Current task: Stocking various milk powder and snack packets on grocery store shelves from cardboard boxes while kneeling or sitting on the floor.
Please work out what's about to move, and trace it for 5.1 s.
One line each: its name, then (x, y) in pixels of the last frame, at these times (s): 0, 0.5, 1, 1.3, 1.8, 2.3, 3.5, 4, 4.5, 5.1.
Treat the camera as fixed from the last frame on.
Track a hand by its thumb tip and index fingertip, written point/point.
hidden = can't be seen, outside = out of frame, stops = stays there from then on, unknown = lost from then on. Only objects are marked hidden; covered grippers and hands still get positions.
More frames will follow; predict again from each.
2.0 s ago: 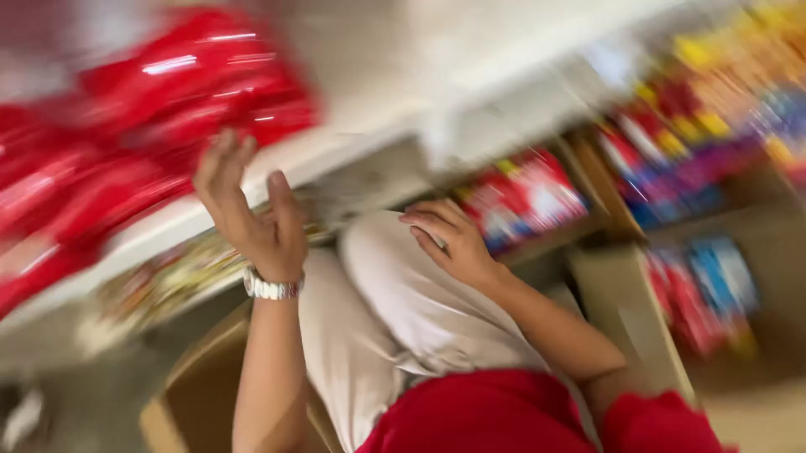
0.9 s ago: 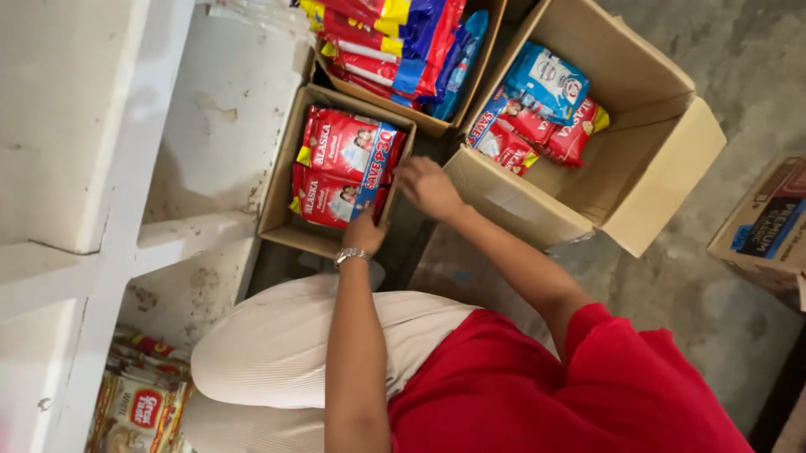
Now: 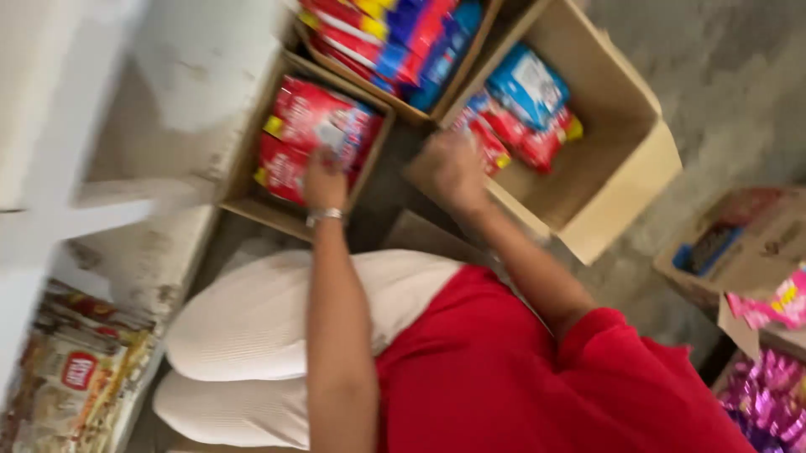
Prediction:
large red Alaska milk powder bag: (544, 142) (544, 142) (617, 154) (518, 258) (303, 233) (195, 360) outside outside outside outside
left hand: (337, 162)/(329, 150) (340, 161)/(336, 144) (391, 167)/(372, 133) (413, 278)/(375, 170) (290, 316)/(254, 248) outside/(103, 414) outside unknown
right hand: (444, 162)/(445, 151) (550, 159)/(543, 162) (652, 124)/(671, 136) (695, 275)/(714, 260) (377, 201)/(340, 177) (245, 304)/(236, 287) outside unknown

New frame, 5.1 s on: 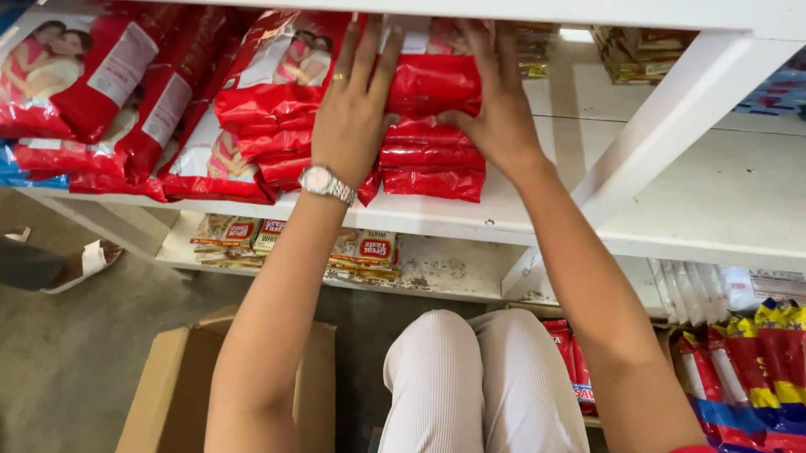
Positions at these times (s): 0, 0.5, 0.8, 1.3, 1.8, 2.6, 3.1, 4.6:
large red Alaska milk powder bag: (431, 60) (406, 63) (407, 64) (414, 55) (440, 79) stops
yellow, red and blue Birch Tree twin pack: outside outside outside outside outside outside outside (793, 405)
left hand: (394, 118)/(397, 31) (376, 116)/(319, 63) (369, 118)/(340, 83) (382, 108)/(359, 49) (515, 254)/(537, 234) (606, 320)/(596, 299) (567, 293)/(560, 280) (643, 385)/(646, 372)
right hand: (438, 122)/(476, 17) (439, 113)/(440, 44) (447, 100)/(445, 40) (442, 112)/(447, 41) (518, 286)/(533, 261) outside/(790, 430) (602, 344)/(628, 348) (740, 436)/outside

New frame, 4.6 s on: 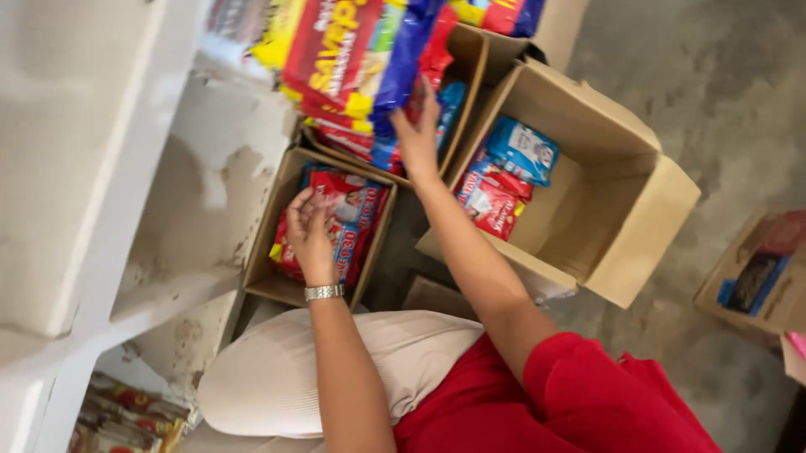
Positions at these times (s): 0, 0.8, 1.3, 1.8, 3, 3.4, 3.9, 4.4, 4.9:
yellow, red and blue Birch Tree twin pack: (355, 50) (370, 45) (329, 158) (342, 278) outside outside (15, 271) outside outside
left hand: (319, 204)/(310, 189) (325, 210)/(316, 201) (321, 224)/(315, 196) (314, 332)/(276, 313) outside outside outside (89, 405)/outside outside
right hand: (394, 105)/(418, 73) (386, 75)/(407, 81) (360, 230)/(365, 191) (395, 245)/(366, 218) outside outside (73, 234)/(34, 156) (9, 215)/outside outside

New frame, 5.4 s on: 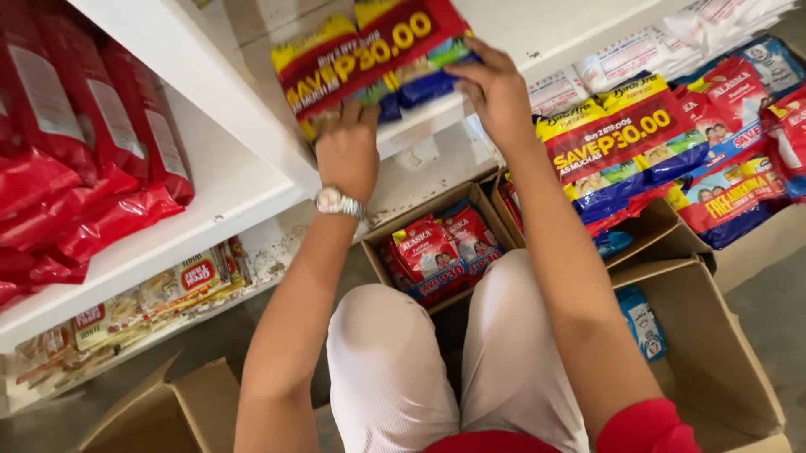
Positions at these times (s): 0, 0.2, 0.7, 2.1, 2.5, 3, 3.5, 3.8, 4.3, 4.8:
yellow, red and blue Birch Tree twin pack: (613, 145) (613, 145) (613, 145) (623, 145) (631, 152) (581, 72) (363, 64) (343, 70) (342, 64) (342, 58)
left hand: (363, 127)/(369, 112) (393, 134)/(373, 93) (399, 124)/(376, 79) (592, 171)/(548, 160) (606, 164)/(578, 145) (517, 124)/(477, 84) (340, 132)/(273, 73) (315, 135)/(268, 72) (310, 142)/(307, 86) (367, 133)/(306, 78)
right hand: (456, 89)/(448, 67) (449, 105)/(447, 65) (419, 105)/(420, 69) (703, 148)/(717, 153) (706, 151)/(704, 150) (687, 76)/(710, 55) (469, 33)/(485, 5) (442, 44)/(451, 24) (441, 51)/(447, 26) (444, 48)/(444, 18)

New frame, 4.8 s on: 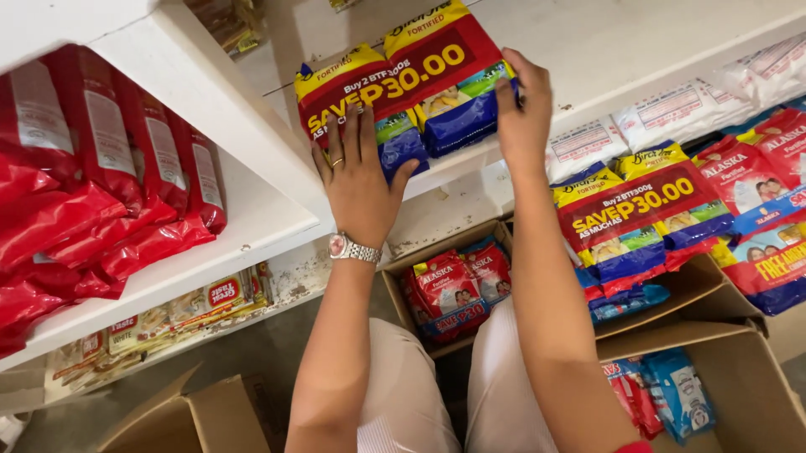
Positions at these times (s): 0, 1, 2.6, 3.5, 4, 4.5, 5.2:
yellow, red and blue Birch Tree twin pack: (403, 91) (421, 169) stops
yellow, red and blue Birch Tree twin pack: (636, 211) (636, 211) (623, 175) (423, 119) (411, 129) (420, 112) (420, 112)
red Alaska twin pack with blue promo band: hidden hidden (632, 209) (632, 209) (632, 209) (632, 209) (647, 227)
left hand: (419, 164)/(364, 108) (538, 207)/(539, 169) (526, 247)/(482, 172) (400, 149)/(370, 101) (388, 132)/(392, 106) (449, 139)/(429, 97) (575, 238)/(593, 208)
right hand: (503, 80)/(507, 50) (665, 249)/(698, 242) (706, 234)/(737, 208) unknown

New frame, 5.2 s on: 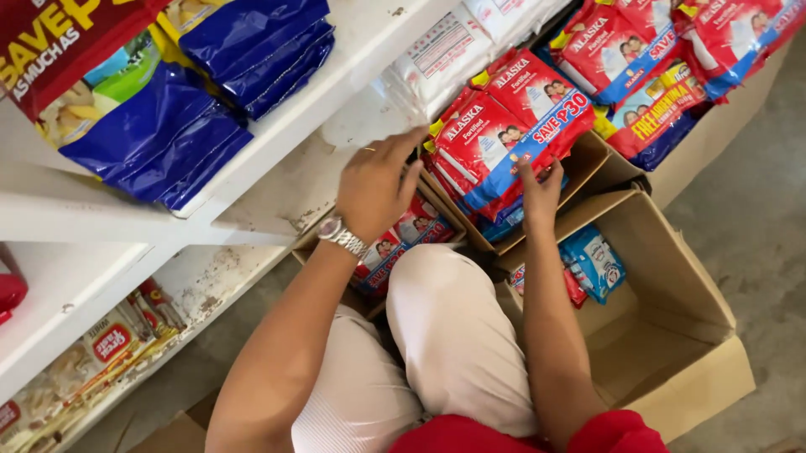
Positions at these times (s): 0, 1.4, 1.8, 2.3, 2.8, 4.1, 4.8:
yellow, red and blue Birch Tree twin pack: (217, 161) (217, 161) (217, 161) (200, 144) (161, 94) hidden hidden
yellow, red and blue Birch Tree twin pack: (201, 138) (201, 138) (201, 138) (170, 133) (129, 76) hidden hidden
yellow, red and blue Birch Tree twin pack: (139, 50) (139, 50) (139, 50) (98, 43) outside (76, 59) (76, 59)
red Alaska twin pack with blue promo band: (514, 126) (504, 149) (484, 155) (484, 155) (484, 155) (484, 155) (494, 145)
left hand: (416, 164)/(421, 126) (476, 174)/(445, 137) (380, 199)/(375, 152) (241, 199)/(191, 167) (233, 135)/(149, 98) (355, 155)/(310, 97) (452, 202)/(444, 181)
right hand: (528, 158)/(547, 153) (500, 196)/(502, 183) (518, 209)/(520, 206) (282, 103)/outside (243, 44)/outside (479, 110)/(476, 88) (514, 168)/(513, 183)

